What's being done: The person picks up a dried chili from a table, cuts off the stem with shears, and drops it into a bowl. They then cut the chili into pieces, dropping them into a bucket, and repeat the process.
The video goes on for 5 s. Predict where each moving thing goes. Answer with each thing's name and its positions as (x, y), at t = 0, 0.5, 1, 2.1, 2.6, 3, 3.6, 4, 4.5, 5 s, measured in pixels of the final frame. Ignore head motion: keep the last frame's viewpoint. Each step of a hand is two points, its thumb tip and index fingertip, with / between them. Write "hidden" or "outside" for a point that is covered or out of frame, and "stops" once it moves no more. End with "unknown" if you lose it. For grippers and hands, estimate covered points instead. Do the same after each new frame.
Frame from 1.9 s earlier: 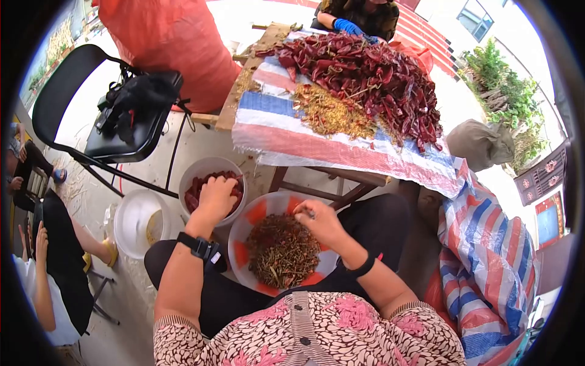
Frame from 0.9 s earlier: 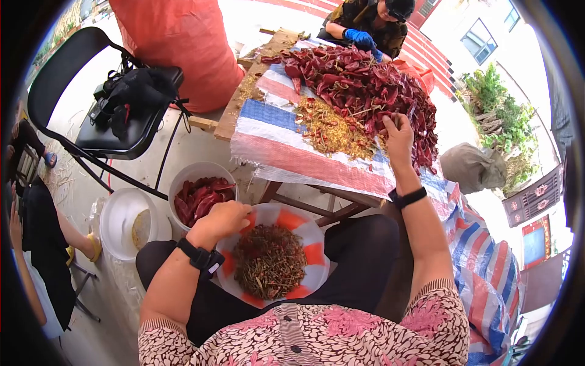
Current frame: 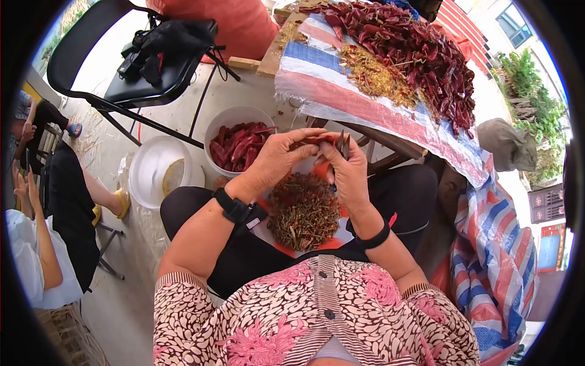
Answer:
small shears with blue handle: (342, 149) (348, 148) hidden (376, 103) (366, 137) (350, 147) (348, 148) (336, 194) (329, 189) (316, 83)
dried red chili: (315, 143) (258, 126) hidden hidden hidden hidden hidden hidden hidden hidden
dried red chili: hidden hidden hidden (361, 79) (345, 103) (312, 126) (315, 146) (320, 171) (297, 154) hidden
left hand: (316, 148)/(323, 133) (255, 133)/(249, 130) (270, 159)/(267, 155) (310, 140)/(314, 137) (304, 107)/(307, 111) (314, 117)/(324, 117) (324, 148)/(326, 156) (318, 173)/(322, 179) (297, 163)/(304, 160) (264, 137)/(265, 130)
right hand: (324, 144)/(324, 139) (330, 147)/(329, 142) (362, 41)/(361, 40) (367, 83)/(367, 80) (355, 122)/(355, 116) (340, 133)/(339, 130) (327, 142)/(328, 139) (334, 148)/(325, 154) (323, 193)/(330, 188) (308, 88)/(316, 77)

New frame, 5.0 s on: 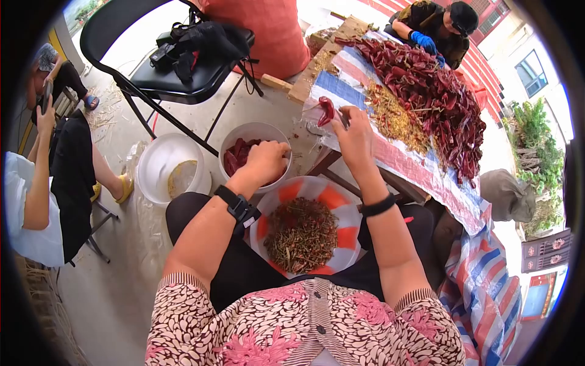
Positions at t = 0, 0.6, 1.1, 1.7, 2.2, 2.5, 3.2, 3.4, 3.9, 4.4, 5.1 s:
small shears with blue handle: (343, 119) (337, 163) (354, 175) (359, 173) (354, 190) (362, 190) (367, 200) (422, 158) (416, 161) (409, 164) (383, 163)
curved dried red chili: (326, 111) (324, 159) (324, 177) (327, 179) (323, 190) (323, 185) hidden hidden hidden hidden hidden
dried red chili: hidden hidden hidden hidden hidden hidden hidden hidden hidden (376, 154) (359, 163)
left hand: (283, 160)/(285, 152) (318, 140)/(328, 136) (327, 156)/(339, 160) (333, 164)/(339, 170) (333, 180)/(334, 186) (333, 175)/(329, 183) (274, 155)/(271, 144) (284, 167)/(282, 155) (293, 169)/(290, 167) (364, 172)/(373, 138) (366, 163)/(367, 170)
right hand: (335, 122)/(344, 113) (327, 152)/(327, 152) (338, 164)/(339, 161) (348, 162)/(346, 167) (352, 168)/(346, 171) (361, 170)/(357, 171) (362, 201)/(365, 197) (418, 155)/(417, 154) (435, 130)/(437, 134) (399, 158)/(396, 167) (368, 157)/(367, 158)

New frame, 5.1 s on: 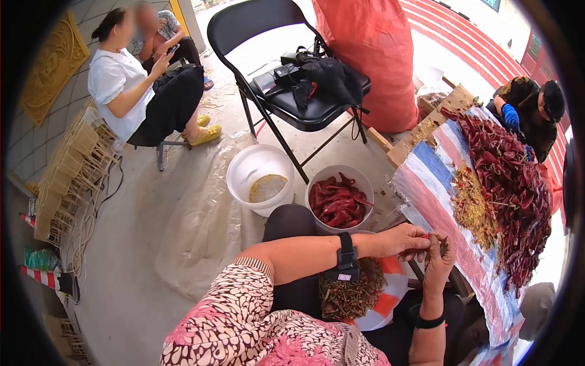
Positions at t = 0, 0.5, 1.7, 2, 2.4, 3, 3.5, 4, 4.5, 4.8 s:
small shears with blue handle: (443, 248) (442, 249) (430, 246) (427, 246) (422, 247) (433, 248) (414, 250) (410, 250) (413, 264) (411, 259)
dried red chili: (423, 241) (428, 240) (416, 229) (417, 232) (413, 235) (403, 241) (404, 240) (400, 241) stops
left hand: (429, 242)/(427, 249) (429, 243)/(427, 251) (416, 233)/(418, 228) (416, 237)/(418, 232) (413, 241)/(414, 238) (402, 243)/(404, 243) (403, 242)/(404, 239) (398, 244)/(401, 241) (401, 243)/(401, 242) (396, 242)/(397, 241)
right hand: (433, 238)/(432, 238) (441, 234)/(436, 236) (425, 249)/(430, 242) (421, 249)/(427, 241) (417, 250)/(422, 244) (428, 249)/(428, 246) (411, 253)/(412, 252) (407, 253)/(408, 251) (414, 249)/(407, 258) (410, 252)/(402, 257)

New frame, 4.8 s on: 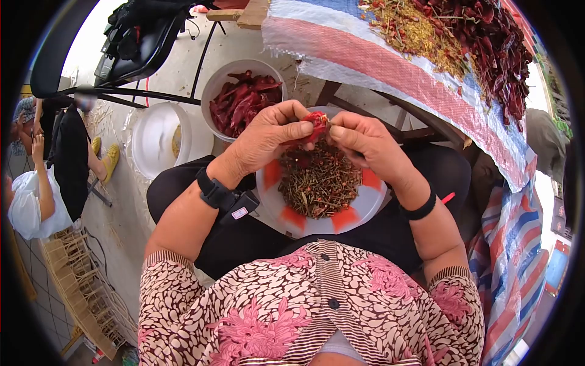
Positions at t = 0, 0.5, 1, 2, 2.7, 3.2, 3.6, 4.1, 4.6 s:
small shears with blue handle: (346, 138) (336, 127) (334, 130) (346, 156) (365, 123) (339, 138) (358, 137) (389, 137) (428, 138)
dried red chili: (314, 125) (310, 128) (310, 133) (311, 166) (313, 168) (248, 98) hidden hidden hidden
dried red chili: hidden hidden hidden hidden hidden hidden hidden (489, 27) (360, 109)
left hand: (308, 123)/(310, 121) (309, 122)/(310, 127) (312, 126)/(309, 131) (312, 158)/(314, 162) (314, 167)/(310, 167) (249, 116)/(244, 90) (274, 137)/(274, 124) (282, 131)/(285, 120) (337, 127)/(357, 78)
right hand: (337, 130)/(330, 140) (331, 139)/(331, 125) (327, 137)/(331, 125) (328, 172)/(324, 154) (347, 138)/(345, 139) (334, 151)/(340, 134) (470, 45)/(466, 41) (488, 28)/(486, 28) (400, 134)/(402, 126)

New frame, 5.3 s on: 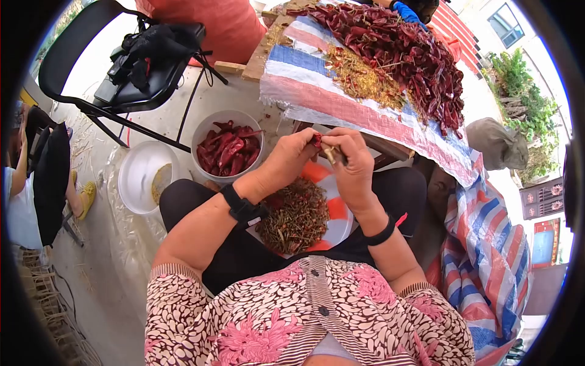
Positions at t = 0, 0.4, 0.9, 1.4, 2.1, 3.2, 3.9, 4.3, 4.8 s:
small shears with blue handle: (339, 156) (358, 153) (337, 200) (359, 173) hidden hidden (342, 133) (324, 146) (340, 147)
dried red chili: (316, 141) (323, 150) (317, 165) (289, 149) hidden hidden hidden hidden hidden
dried red chili: hidden hidden hidden hidden hidden (355, 17) (307, 134) (310, 140) (313, 147)
left hand: (319, 151)/(323, 144) (325, 156)/(332, 155) (317, 172)/(325, 174) (289, 151)/(286, 148) (258, 161)/(257, 149) (292, 152)/(292, 143) (305, 128)/(318, 127) (309, 140)/(313, 131) (313, 156)/(312, 155)
right hand: (328, 152)/(328, 140) (340, 142)/(334, 144) (335, 154)/(326, 158) (338, 162)/(337, 160) (350, 146)/(347, 143) (356, 25)/(354, 17) (321, 127)/(318, 120) (310, 136)/(314, 130) (327, 137)/(324, 143)

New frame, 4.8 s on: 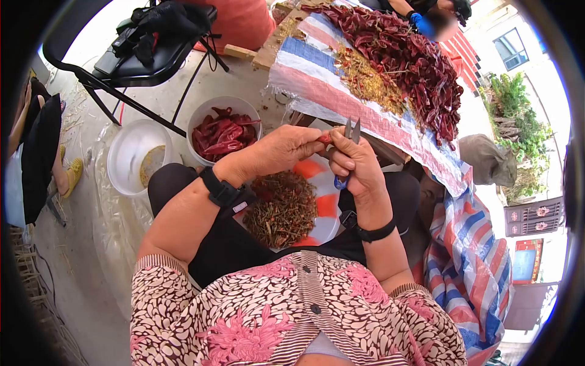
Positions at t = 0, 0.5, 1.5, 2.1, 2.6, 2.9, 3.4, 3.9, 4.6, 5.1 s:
small shears with blue handle: (349, 142) (346, 153) hidden hidden hidden (388, 108) (331, 161) (340, 145) (359, 164) hidden
dried red chili: (324, 139) (320, 152) hidden hidden hidden hidden hidden hidden hidden hidden
dried red chili with yellowish end: hidden hidden hidden (392, 53) (368, 83) (369, 86) (321, 112) (314, 129) (319, 143) (259, 119)
left hand: (323, 147)/(321, 147) (319, 161)/(317, 160) (265, 156)/(263, 145) (277, 140)/(276, 134) (276, 143)/(273, 139) (277, 141)/(278, 136) (327, 129)/(330, 99) (321, 142)/(325, 124) (320, 153)/(324, 142) (250, 126)/(252, 115)
right hand: (338, 131)/(334, 136) (338, 143)/(330, 148) (397, 60)/(398, 56) (396, 56)/(393, 55) (381, 74)/(380, 78) (379, 78)/(381, 83) (331, 122)/(329, 127) (321, 141)/(327, 125) (347, 152)/(343, 160) (366, 128)/(365, 133)

